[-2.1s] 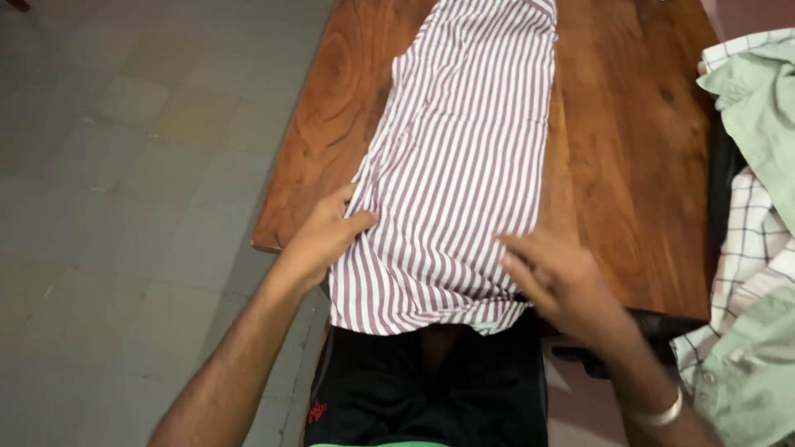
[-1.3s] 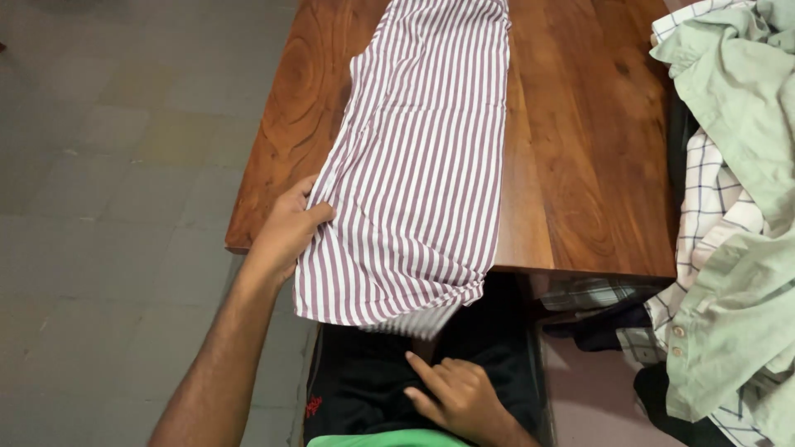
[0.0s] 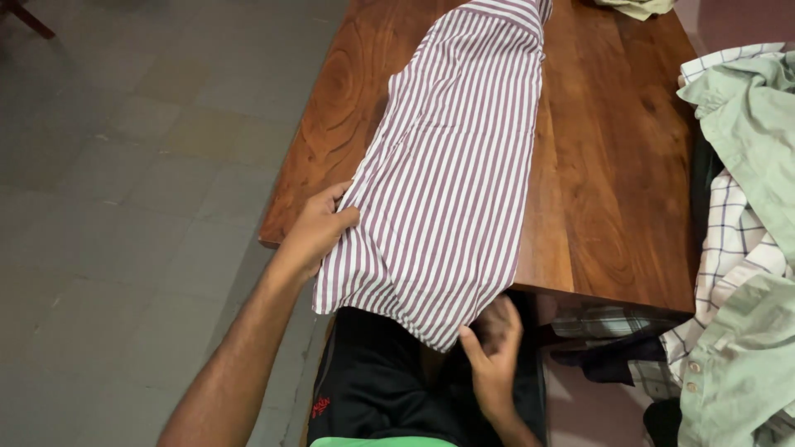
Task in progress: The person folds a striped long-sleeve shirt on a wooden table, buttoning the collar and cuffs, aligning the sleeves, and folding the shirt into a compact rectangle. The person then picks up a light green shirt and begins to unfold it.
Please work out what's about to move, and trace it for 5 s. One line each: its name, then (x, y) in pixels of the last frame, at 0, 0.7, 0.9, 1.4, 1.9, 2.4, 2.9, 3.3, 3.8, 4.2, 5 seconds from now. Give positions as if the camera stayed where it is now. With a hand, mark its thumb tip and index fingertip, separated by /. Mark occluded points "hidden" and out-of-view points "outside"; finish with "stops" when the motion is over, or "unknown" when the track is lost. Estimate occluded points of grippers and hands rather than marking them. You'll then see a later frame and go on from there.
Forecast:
maroon and white striped shirt: (450, 159) (452, 167) (451, 165) (451, 168) (450, 165) (454, 164) (451, 187) (468, 151) (458, 149) (460, 150) (452, 145)
left hand: (355, 216)/(365, 187) (348, 211)/(362, 185) (348, 211)/(361, 186) (349, 211)/(360, 186) (328, 210)/(324, 167) (433, 210)/(415, 178) (381, 169)/(384, 142) (375, 118)/(375, 86) (507, 158)/(493, 131) (493, 172)/(486, 140) (479, 172)/(478, 139)
right hand: (462, 332)/(485, 309) (417, 376)/(431, 361) (407, 384)/(411, 378) (395, 353)/(389, 354) (422, 371)/(409, 368) (487, 179)/(492, 153) (504, 221)/(516, 194) (623, 166)/(657, 133) (613, 187)/(635, 168) (646, 170)/(669, 153) (584, 166)/(620, 145)

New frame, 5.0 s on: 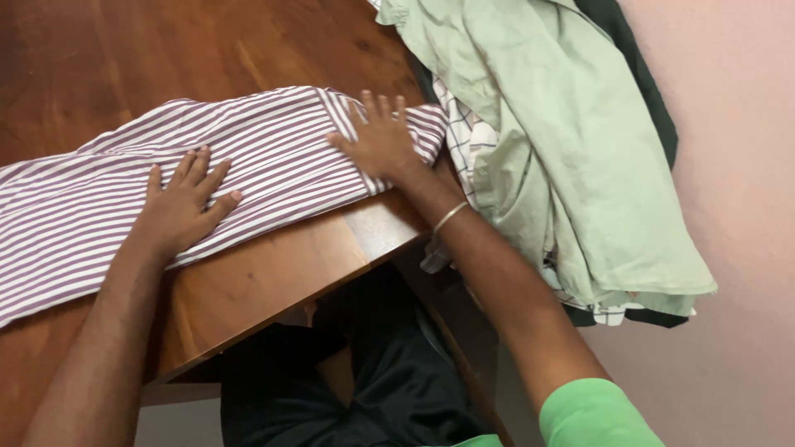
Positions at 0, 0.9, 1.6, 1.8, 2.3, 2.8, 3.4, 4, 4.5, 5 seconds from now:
maroon and white striped shirt: (193, 186) (189, 180) (188, 179) (189, 176) (189, 175) (186, 172) (198, 168) (206, 169) stops
left hand: (238, 197)/(225, 162) (230, 192)/(217, 156) (362, 187)/(361, 150) (374, 199)/(372, 156) (375, 197)/(374, 157) (390, 170)/(380, 147) (411, 167)/(396, 134) (377, 151)/(371, 124) (403, 162)/(397, 110) (357, 158)/(359, 123)
right hand: (329, 136)/(354, 98) (365, 179)/(373, 136) (428, 155)/(419, 154) (415, 130)/(410, 134) (404, 119)/(401, 112) (404, 148)/(383, 106) (412, 117)/(410, 101) (433, 108)/(428, 104) (371, 143)/(365, 101) (347, 159)/(348, 121)

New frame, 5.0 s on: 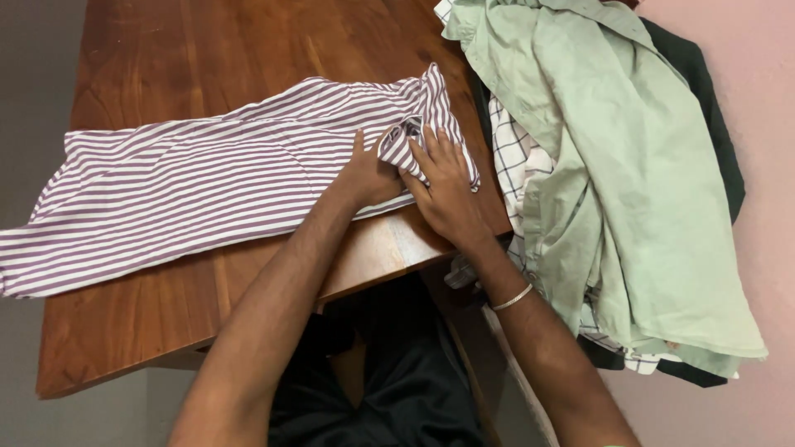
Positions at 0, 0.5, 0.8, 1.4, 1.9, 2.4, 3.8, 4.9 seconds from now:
maroon and white striped shirt: (273, 169) (271, 165) (266, 163) (261, 171) (265, 172) (262, 172) (293, 162) (278, 158)
left hand: (411, 174)/(417, 139) (409, 159)/(414, 135) (373, 133)/(377, 114) (388, 176)/(384, 153) (388, 177)/(385, 141) (386, 180)/(391, 152) (405, 201)/(404, 183) (318, 157)/(302, 126)
right hand: (404, 174)/(410, 138) (405, 162)/(404, 136) (397, 177)/(400, 146) (447, 153)/(456, 123) (450, 143)/(470, 124) (432, 147)/(430, 132) (404, 180)/(430, 116) (338, 219)/(325, 177)

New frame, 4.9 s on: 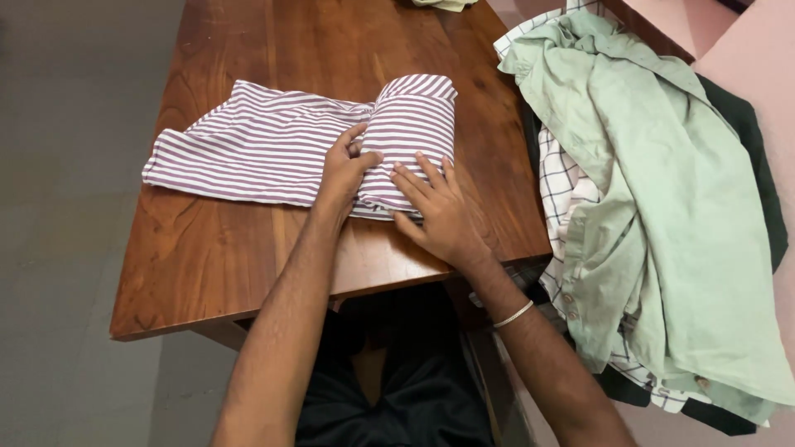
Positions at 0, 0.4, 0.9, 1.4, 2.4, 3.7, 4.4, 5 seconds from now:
maroon and white striped shirt: (348, 151) (345, 151) (347, 154) (447, 180) (389, 164) (419, 176) (397, 179) (383, 181)
left hand: (381, 156)/(369, 126) (367, 155)/(357, 125) (370, 161)/(369, 142) (369, 145)/(370, 141) (366, 148)/(371, 142) (327, 187)/(304, 155) stops
right hand: (395, 214)/(391, 173) (423, 185)/(425, 160) (434, 189)/(467, 169) (566, 146)/(599, 109) (367, 239)/(356, 181) (564, 162)/(581, 161) (521, 188)/(525, 162) (464, 222)/(470, 194)

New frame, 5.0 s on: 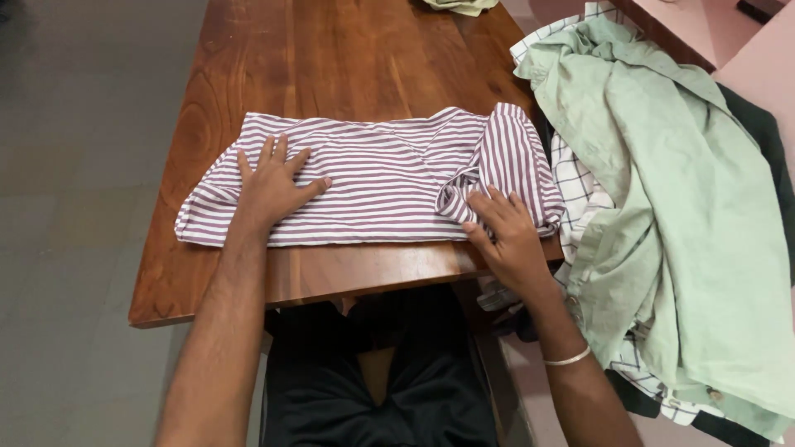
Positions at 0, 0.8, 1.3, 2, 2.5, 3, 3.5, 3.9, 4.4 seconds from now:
maroon and white striped shirt: (391, 180) (403, 179) (439, 161) (412, 164) (408, 161) (407, 170) (400, 195) stops
left hand: (332, 184)/(309, 150) (485, 264)/(480, 209) (511, 264)/(509, 204) (503, 258)/(495, 241) (489, 242)/(472, 228) (438, 225)/(434, 220) (450, 231)/(434, 228) (403, 169)/(395, 172) (400, 166)/(399, 169)
right hand: (470, 222)/(477, 194) (554, 192)/(586, 167) (495, 158)/(529, 112) (437, 147)/(439, 122) (424, 153)/(435, 128) (436, 146)/(446, 119) (437, 150)/(446, 123) (434, 272)/(417, 245) (449, 273)/(429, 251)

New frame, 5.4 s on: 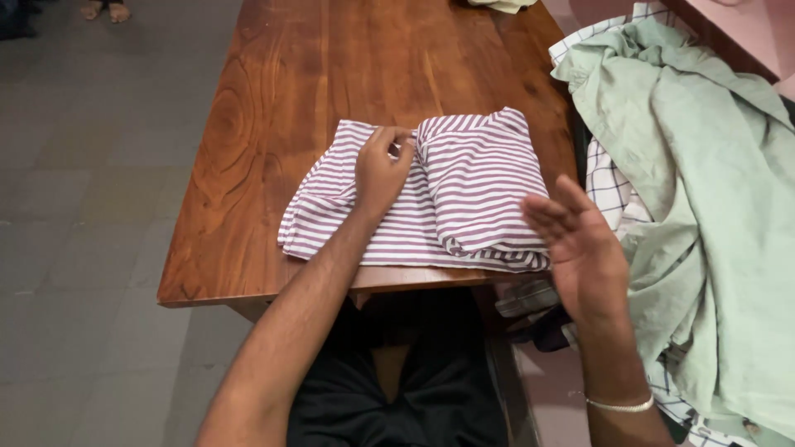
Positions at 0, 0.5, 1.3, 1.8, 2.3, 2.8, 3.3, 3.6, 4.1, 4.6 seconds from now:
maroon and white striped shirt: (429, 195) (434, 197) (461, 174) (454, 172) (466, 173) (473, 174) (474, 178) (477, 180) (475, 172) (474, 182)
left hand: (412, 143)/(411, 137) (443, 185)/(439, 177) (406, 137)/(417, 148) (418, 148)/(402, 107) (451, 168)/(443, 131) (524, 158)/(528, 136) (519, 153)/(528, 135) (524, 156)/(528, 138) (504, 205)/(502, 166) (506, 214)/(499, 174)
right hand: (594, 215)/(562, 180) (538, 232)/(567, 206) (445, 240)/(456, 193) (451, 213)/(459, 173) (468, 210)/(469, 177) (465, 211)/(477, 174) (462, 247)/(477, 206) (460, 292)/(479, 246) (529, 211)/(526, 180) (488, 146)/(486, 133)

